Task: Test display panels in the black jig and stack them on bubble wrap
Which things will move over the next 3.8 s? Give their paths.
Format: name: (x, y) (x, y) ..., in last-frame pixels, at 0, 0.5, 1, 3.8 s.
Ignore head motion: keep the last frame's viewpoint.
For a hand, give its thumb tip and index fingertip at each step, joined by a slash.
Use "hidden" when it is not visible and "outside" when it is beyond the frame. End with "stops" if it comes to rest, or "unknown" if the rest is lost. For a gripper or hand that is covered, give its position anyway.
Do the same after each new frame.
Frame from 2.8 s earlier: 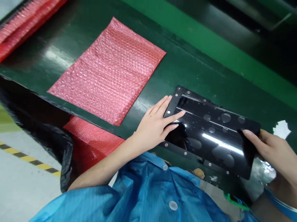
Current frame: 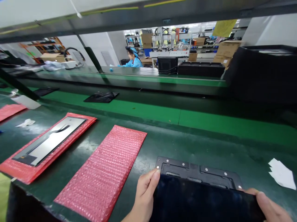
black display panel: (204, 202) (190, 191) (190, 188) (163, 128)
pink bubble wrap pouch: (103, 171) (103, 171) (103, 171) outside
left hand: (161, 173)/(153, 192) (142, 160)/(142, 170) (146, 155)/(149, 157) (85, 208)/(83, 209)

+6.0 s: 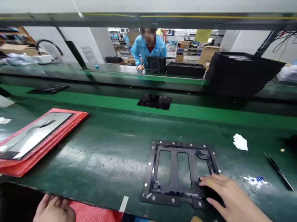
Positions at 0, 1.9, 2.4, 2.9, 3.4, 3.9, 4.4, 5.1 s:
black display panel: (33, 133) (23, 140) (20, 141) (91, 118) (239, 181) (224, 161) (218, 152) (208, 164)
pink bubble wrap pouch: (37, 139) (37, 139) (37, 139) (37, 139) (37, 139) (30, 144) outside outside
left hand: (56, 203)/(57, 199) (13, 153)/(6, 156) (9, 149)/(2, 151) (90, 151)/(82, 149) outside (29, 162)/(36, 155) outside (160, 160)/(164, 148)

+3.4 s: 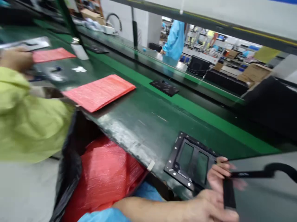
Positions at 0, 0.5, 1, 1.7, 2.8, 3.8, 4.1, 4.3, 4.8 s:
black display panel: (265, 188) (244, 173) (233, 166) (230, 168) (217, 172) (216, 172) (209, 168) (202, 165) (194, 164)
pink bubble wrap pouch: (100, 92) (99, 91) (89, 158) (108, 175) stops
left hand: outside (103, 102)/(107, 100) (106, 159)/(104, 161) (199, 143)/(198, 138) (182, 164)/(181, 143) (184, 161)/(186, 150) (182, 159)/(185, 149) (188, 161)/(191, 151) (231, 212)/(231, 197)

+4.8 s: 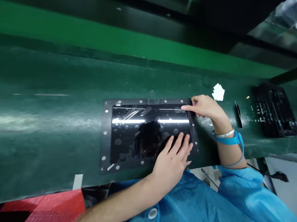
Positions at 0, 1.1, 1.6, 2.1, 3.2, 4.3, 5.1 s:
black display panel: (151, 133) (159, 129) (145, 114) (143, 108) (155, 51) (97, 41) (97, 41)
left hand: (192, 161)/(191, 145) (135, 114)/(135, 99) (76, 89)/(83, 102) (70, 81)/(86, 95) (140, 23)/(139, 32) (127, 62)/(117, 50) (134, 57)/(131, 56)
right hand: (180, 109)/(194, 110) (195, 101)/(190, 114) (184, 118)/(179, 115) (183, 113)/(180, 116) (193, 99)/(188, 89) (194, 101)/(196, 102) (196, 99)/(198, 102)

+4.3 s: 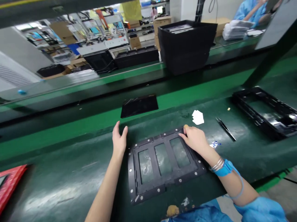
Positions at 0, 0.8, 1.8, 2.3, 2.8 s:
left hand: (127, 129)/(122, 123) (130, 124)/(130, 122) (140, 123)/(138, 119) (160, 111)/(152, 112) (156, 109)/(149, 112)
right hand: (181, 133)/(185, 133) (180, 132)/(186, 132) (184, 140)/(184, 138) (202, 116)/(201, 118) unknown

